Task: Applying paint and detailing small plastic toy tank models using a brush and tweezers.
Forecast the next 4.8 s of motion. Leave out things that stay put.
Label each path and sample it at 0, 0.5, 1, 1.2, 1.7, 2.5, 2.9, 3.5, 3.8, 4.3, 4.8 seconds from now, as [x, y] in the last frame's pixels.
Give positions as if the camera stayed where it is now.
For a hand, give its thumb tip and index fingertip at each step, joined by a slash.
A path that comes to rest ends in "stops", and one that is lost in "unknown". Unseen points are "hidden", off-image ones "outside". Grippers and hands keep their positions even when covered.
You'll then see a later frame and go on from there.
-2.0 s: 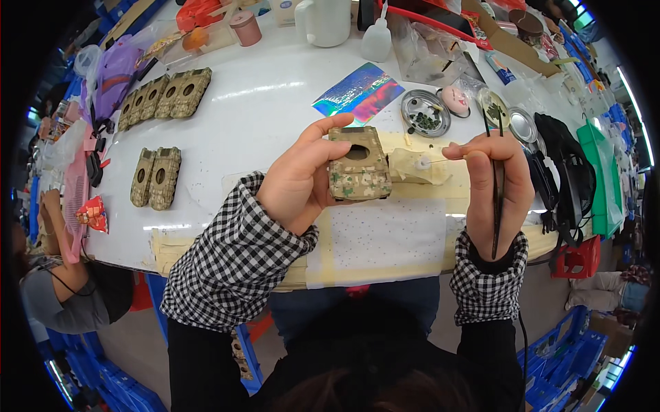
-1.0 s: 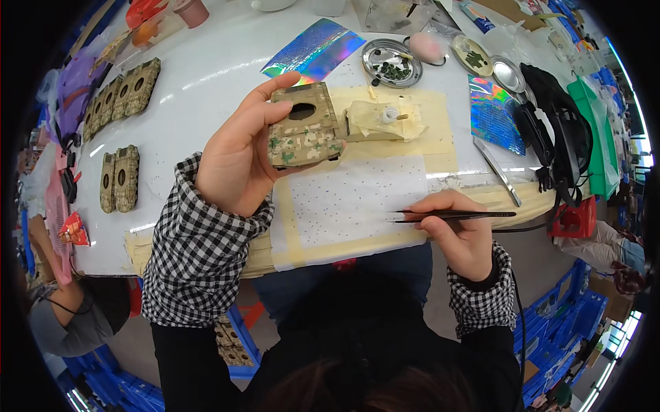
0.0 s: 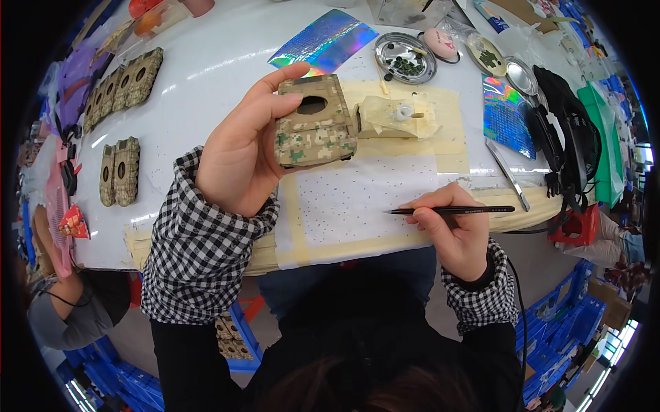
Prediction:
camouflage toy tank hull: [315, 122] [315, 121] [316, 121] [316, 121] [315, 121] [322, 123] [323, 124] [331, 128] stops
black tweezers: [452, 210] [451, 211] [451, 210] [451, 219] [449, 239] [422, 277] [442, 274] [457, 128] [457, 130] [454, 137] [451, 139]

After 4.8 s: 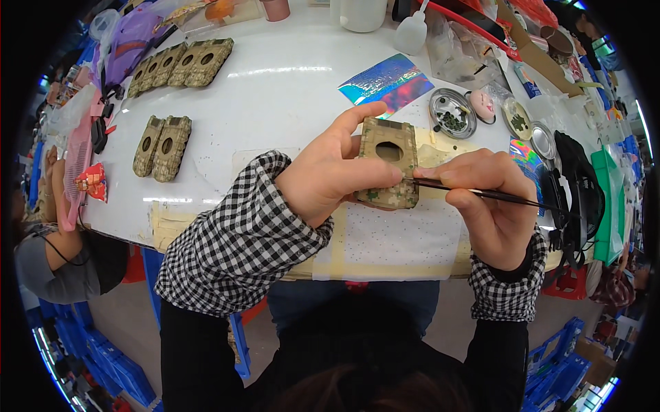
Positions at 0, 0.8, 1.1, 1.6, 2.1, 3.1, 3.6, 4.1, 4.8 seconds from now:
camouflage toy tank hull: [389, 164] [387, 167] [388, 166] [388, 166] [385, 161] [380, 152] [380, 161] [385, 173] [384, 171]
black tweezers: [489, 194] [486, 191] [486, 191] [485, 190] [491, 193] [498, 198] [528, 211] [487, 199] [509, 194]
thin needle applicator with wooden handle: [459, 168] [459, 168] [459, 168] [459, 168] [459, 168] [459, 168] [484, 170] [438, 183] [462, 176]
left hand: [399, 170]/[381, 113] [396, 172]/[384, 117] [384, 171]/[386, 119] [383, 171]/[386, 120] unknown

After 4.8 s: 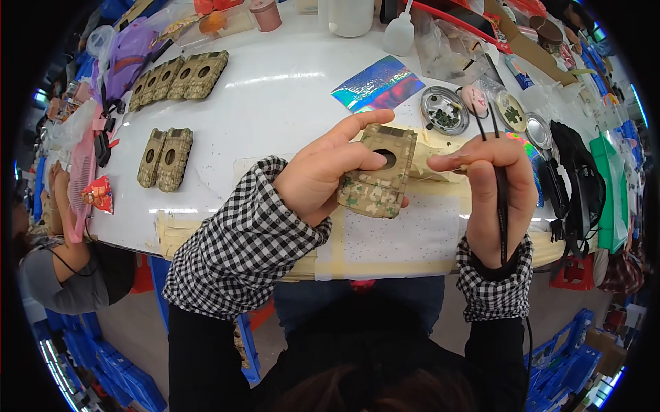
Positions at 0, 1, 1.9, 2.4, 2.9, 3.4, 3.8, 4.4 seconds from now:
camouflage toy tank hull: [378, 171] [363, 125] [372, 134] [372, 133] [371, 134] [371, 133] [370, 145] [374, 159]
black tweezers: [500, 185] [430, 227] [419, 213] [421, 214] [420, 215] [419, 214] [468, 218] [477, 164]
left hand: [378, 155]/[395, 118] [356, 110]/[358, 96] [365, 118]/[367, 102] [364, 117]/[367, 101] [365, 118]/[368, 102] [364, 118]/[369, 102] [370, 129]/[372, 102] [362, 163]/[388, 116]
right hand: [467, 160]/[465, 159] [396, 240]/[391, 221] [386, 223]/[381, 221] [388, 222]/[383, 221] [387, 223]/[382, 221] [387, 224]/[381, 221] [429, 225]/[420, 213] [420, 185]/[416, 173]

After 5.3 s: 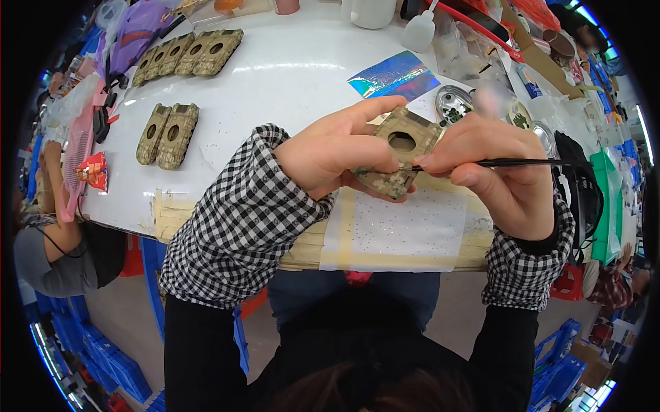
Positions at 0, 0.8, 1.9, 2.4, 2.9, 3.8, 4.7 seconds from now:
camouflage toy tank hull: [398, 153] [399, 154] [400, 155] [399, 155] [390, 135] [213, 134] [196, 152]
black tweezers: [498, 163] [496, 165] [495, 160] [494, 161] [549, 130] [558, 124] [558, 110]
pair of camouflage toy tank hulls: [167, 135] [167, 135] [167, 135] [167, 135] [167, 135] [167, 135] [177, 122]
left hand: [389, 161]/[404, 110] [394, 167]/[405, 112] [389, 165]/[408, 113] [389, 164]/[409, 113] [387, 100]/[396, 86] [210, 129]/[195, 124] [188, 153]/[171, 133]
right hand: [451, 183]/[435, 165] [448, 188]/[434, 165] [453, 179]/[435, 159] [453, 177]/[434, 158] [564, 127]/[516, 97] [557, 105]/[530, 82] [554, 96]/[530, 74]

